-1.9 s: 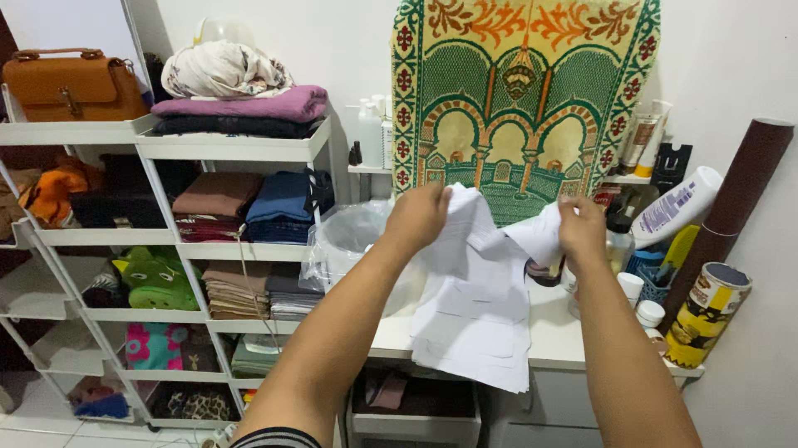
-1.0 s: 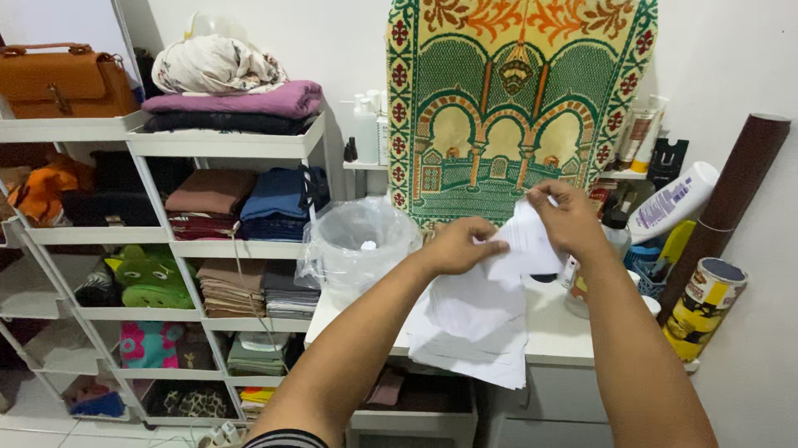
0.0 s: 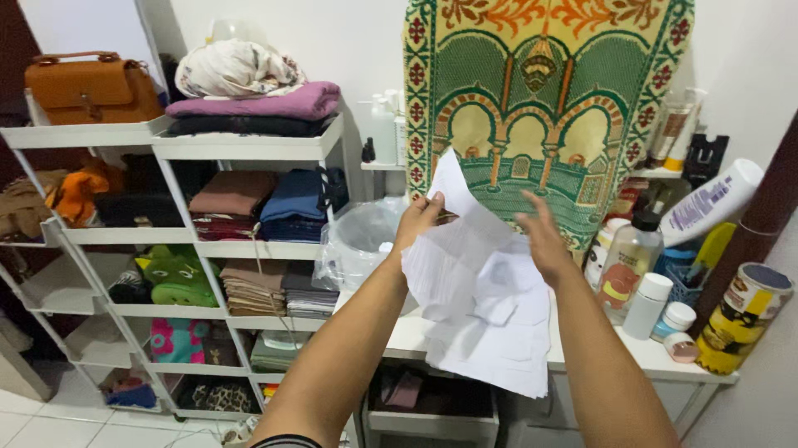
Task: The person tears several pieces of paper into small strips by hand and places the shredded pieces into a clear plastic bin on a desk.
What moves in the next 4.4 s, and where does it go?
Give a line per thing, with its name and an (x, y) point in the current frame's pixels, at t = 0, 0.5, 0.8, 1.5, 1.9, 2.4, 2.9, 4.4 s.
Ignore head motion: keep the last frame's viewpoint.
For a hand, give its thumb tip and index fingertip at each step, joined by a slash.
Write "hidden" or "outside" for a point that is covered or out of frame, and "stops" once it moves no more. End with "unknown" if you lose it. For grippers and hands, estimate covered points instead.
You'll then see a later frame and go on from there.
white printed paper sheet: (449, 243) (500, 265) (512, 290) (521, 283) (559, 253) (552, 259) (527, 261) (591, 238)
small white paper scrap: hidden hidden hidden hidden (476, 261) (488, 301) stops
left hand: (439, 193)/(447, 204) (442, 163)/(433, 144) (502, 216)/(489, 218) (521, 207)/(517, 211) (466, 208)/(467, 212) (502, 212)/(495, 201) (512, 214)/(509, 210) (462, 234)/(457, 236)
right hand: (520, 219)/(526, 195) (526, 213)/(534, 204) (513, 219)/(528, 219) (547, 219)/(553, 231) (618, 212)/(613, 212) (593, 221)/(592, 222) (525, 218)/(529, 222) (661, 212)/(654, 213)

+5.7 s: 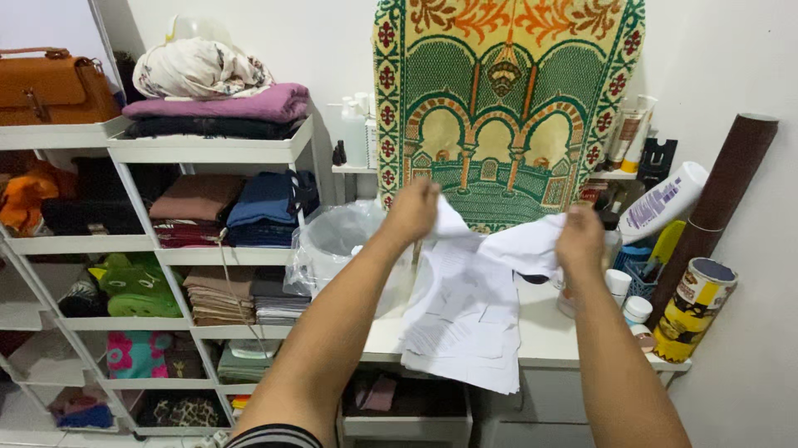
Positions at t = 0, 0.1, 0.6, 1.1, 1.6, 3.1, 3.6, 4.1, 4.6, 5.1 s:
white printed paper sheet: (451, 224) (431, 226) (441, 229) (468, 226) (489, 236) (390, 199) hidden hidden hidden hidden
torn white paper piece: hidden (547, 237) (490, 264) hidden hidden hidden hidden hidden hidden hidden
left hand: (436, 187)/(433, 190) (418, 186)/(414, 192) (412, 203)/(412, 205) (458, 220)/(459, 221) (480, 250)/(486, 223) (407, 192)/(401, 196) (370, 190)/(373, 220) (351, 188)/(349, 210) (354, 207)/(351, 215) (344, 213)/(346, 212)
right hand: (573, 208)/(574, 209) (607, 213)/(601, 216) (509, 253)/(516, 245) (468, 230)/(473, 217) (505, 209)/(485, 214) (495, 204)/(459, 218) (458, 218)/(447, 222) (418, 210)/(413, 212) stops

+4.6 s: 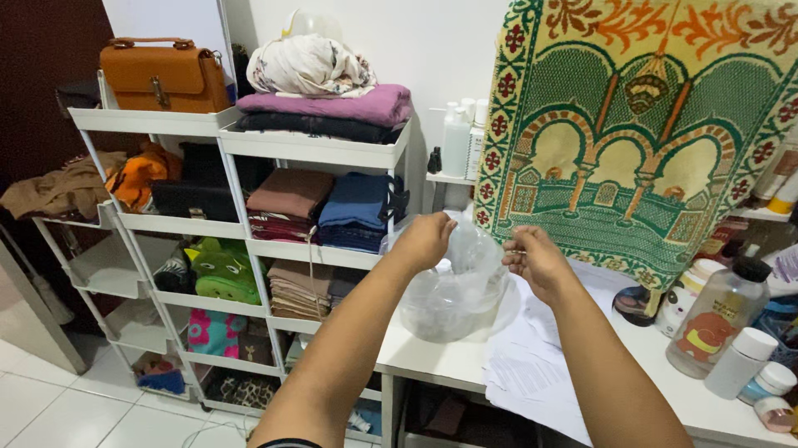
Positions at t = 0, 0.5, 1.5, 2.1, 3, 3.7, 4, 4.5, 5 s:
torn white paper piece: hidden hidden (569, 329) (590, 279) (641, 278) (663, 286) (671, 314) (641, 308) (588, 277)
left hand: (453, 224)/(446, 231) (436, 227)/(436, 225) (564, 305)/(558, 296) (572, 264)/(552, 244) (639, 285)/(649, 250) (648, 307)/(614, 228) (694, 329)/(696, 271) (644, 305)/(611, 301) (598, 241)/(613, 248)
right hand: (516, 232)/(515, 232) (522, 233)/(518, 232) (574, 367)/(587, 320) (622, 296)/(618, 275) (661, 278)/(587, 254) (684, 262)/(670, 249) (720, 296)/(638, 273) (725, 294)/(638, 268) (669, 288)/(626, 289)

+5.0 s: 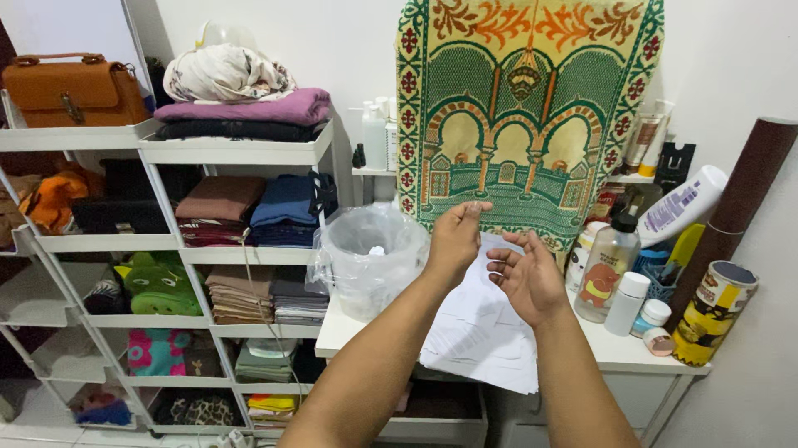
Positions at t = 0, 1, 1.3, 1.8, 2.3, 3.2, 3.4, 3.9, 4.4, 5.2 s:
torn white paper piece: (475, 234) (428, 212) hidden hidden hidden hidden hidden hidden hidden hidden
torn white paper scrap: hidden hidden hidden hidden (477, 273) (477, 262) (475, 261) (476, 246) (476, 225) (460, 226)
left hand: (477, 203)/(490, 208) (434, 216)/(441, 215) (395, 200)/(392, 217) (375, 217)/(374, 206) (453, 236)/(449, 224) (467, 258)/(463, 246) (466, 257)/(462, 246) (492, 229)/(497, 204) (484, 217)/(496, 215) (454, 212)/(448, 193)
right hand: (535, 234)/(508, 240) (520, 242)/(506, 245) (510, 238)/(496, 242) (495, 229)/(485, 233) (483, 264)/(497, 248) (474, 272)/(490, 260) (478, 265)/(496, 251) (477, 244)/(472, 236) (484, 224)/(491, 225) (521, 227)/(518, 226)

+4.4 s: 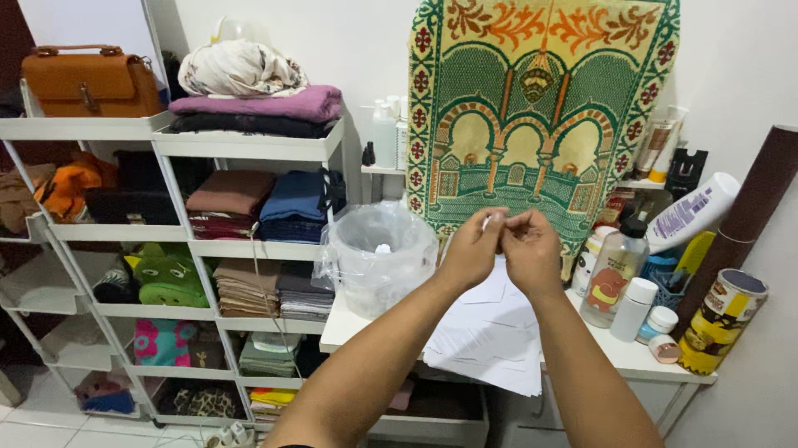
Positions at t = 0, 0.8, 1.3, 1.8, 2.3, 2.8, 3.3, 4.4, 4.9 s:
torn white paper scrap: (489, 224) (473, 224) (461, 217) (397, 202) hidden hidden hidden hidden hidden
small white paper scrap: (484, 286) (484, 286) hidden hidden hidden (487, 278) (485, 280) (526, 251) (524, 244)
left hand: (498, 216)/(510, 215) (468, 210)/(462, 191) (439, 201)/(451, 192) (365, 195)/(367, 195) (383, 212)/(380, 212) (474, 284)/(464, 265) (472, 296)/(458, 280) (516, 260)/(529, 243) (519, 255)/(523, 237)
right hand: (497, 223)/(504, 225) (535, 228)/(532, 226) (463, 232)/(472, 207) (399, 205)/(396, 199) (433, 209)/(431, 203) (499, 286)/(505, 264) (493, 300)/(505, 262) (536, 225)/(521, 234) (541, 223)/(520, 230)

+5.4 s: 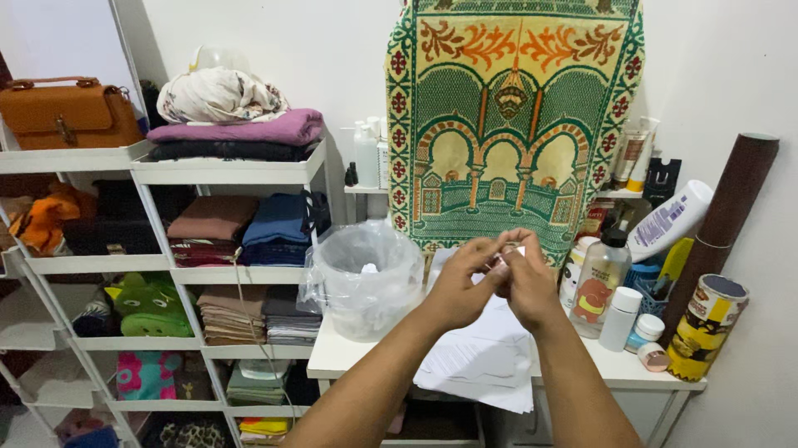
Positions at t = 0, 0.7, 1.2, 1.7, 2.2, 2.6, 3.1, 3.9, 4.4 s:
small white paper scrap: (511, 253) (514, 245) (494, 232) (489, 238) (487, 240) (493, 248) (473, 250) (420, 218) (376, 217)
left hand: (503, 271)/(510, 237) (511, 268)/(521, 228) (486, 231)/(489, 232) (486, 232)/(486, 250) (480, 227)/(480, 244) (487, 242)/(488, 256) (470, 238)/(473, 246) (420, 219)/(423, 230) (379, 225)/(373, 227)
right hand: (511, 244)/(507, 239) (525, 232)/(517, 242) (506, 235)/(485, 236) (493, 233)/(492, 235) (483, 248)/(491, 248) (486, 255)/(490, 253) (481, 242)/(475, 249) (424, 225)/(427, 228) (409, 228)/(405, 217)

